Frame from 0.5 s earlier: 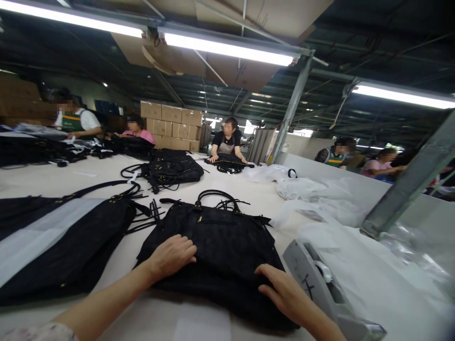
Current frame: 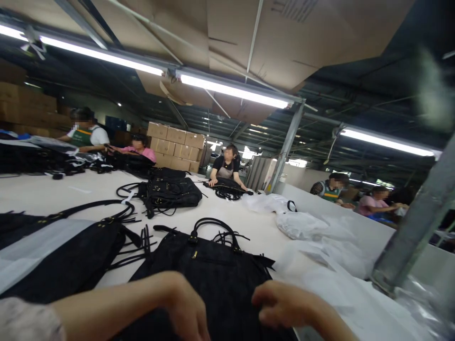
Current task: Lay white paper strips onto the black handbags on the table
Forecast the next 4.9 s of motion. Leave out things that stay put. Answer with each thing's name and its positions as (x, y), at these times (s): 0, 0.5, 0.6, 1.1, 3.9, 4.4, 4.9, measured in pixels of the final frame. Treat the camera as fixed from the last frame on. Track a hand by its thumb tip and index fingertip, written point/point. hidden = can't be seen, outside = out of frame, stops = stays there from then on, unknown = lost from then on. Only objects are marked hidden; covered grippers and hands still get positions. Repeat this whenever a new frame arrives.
black handbag with gold buckles: (210, 289) (210, 257) (210, 259) (209, 257) (227, 252) (223, 247) (198, 243)
small white paper tie: hidden hidden hidden hidden hidden (322, 239) (282, 226)
left hand: outside (224, 240)/(221, 235) (224, 238)/(221, 235) (231, 232)/(229, 231) (226, 205)/(228, 204) (229, 205)/(228, 206) (229, 203)/(229, 209)
right hand: (268, 317)/(254, 312) (236, 242)/(237, 245) (235, 243)/(237, 245) (240, 231)/(235, 223) (352, 302)/(344, 305) (332, 242)/(341, 255) unknown

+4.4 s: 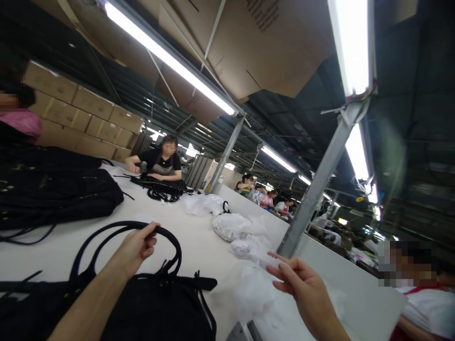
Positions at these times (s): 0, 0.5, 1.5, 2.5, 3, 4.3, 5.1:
black handbag with gold buckles: (135, 308) (43, 333) (18, 332) outside outside outside (79, 325)
small white paper tie: (265, 260) (229, 250) (157, 229) (151, 219) (152, 222) (149, 227) (154, 209)
left hand: (159, 223)/(159, 226) (160, 221)/(160, 229) (157, 224)/(157, 226) (149, 220)/(148, 231) (149, 221)/(150, 225) (142, 224)/(149, 225) (122, 238)/(135, 236)

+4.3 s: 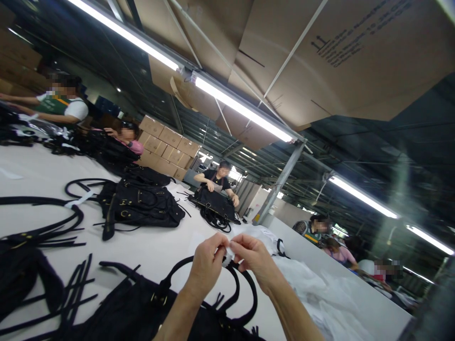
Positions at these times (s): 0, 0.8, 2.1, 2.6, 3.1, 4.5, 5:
black handbag with gold buckles: (156, 320) (180, 331) hidden hidden hidden outside outside
long white paper strip: hidden (206, 275) outside outside (201, 259) stops
small white paper tie: (229, 254) (222, 233) (208, 272) (208, 272) (208, 272) hidden hidden
left hand: (221, 248)/(227, 251) (194, 253)/(203, 255) outside unknown
right hand: (228, 242)/(230, 247) (224, 230)/(225, 229) outside outside unknown

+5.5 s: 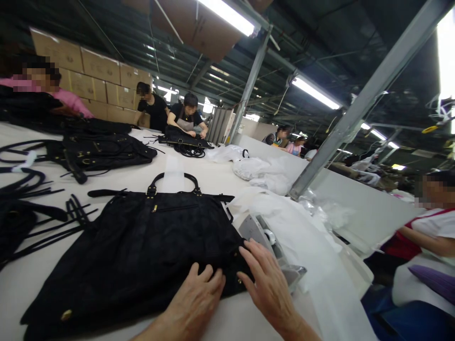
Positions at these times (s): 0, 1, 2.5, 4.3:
black handbag with gold buckles: (149, 254) (154, 253) (163, 254) (140, 220)
left hand: (218, 297)/(226, 277) (217, 298)/(218, 296) (122, 325)/(136, 307) unknown
right hand: (242, 266)/(239, 248) (247, 292)/(234, 283) (191, 264)/(186, 252) unknown

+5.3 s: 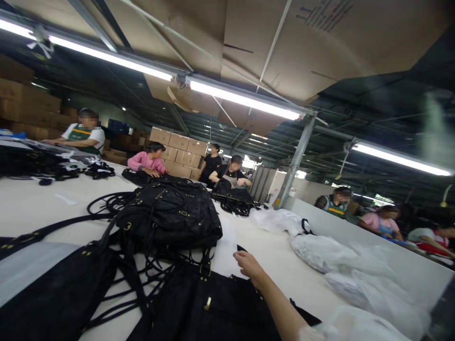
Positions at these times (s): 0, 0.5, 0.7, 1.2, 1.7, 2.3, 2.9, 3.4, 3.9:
long white paper strip: (227, 251) (229, 257) (236, 246) outside outside outside outside outside outside
right hand: (227, 255)/(226, 263) (230, 243)/(232, 249) (240, 280)/(236, 273) outside outside outside outside unknown

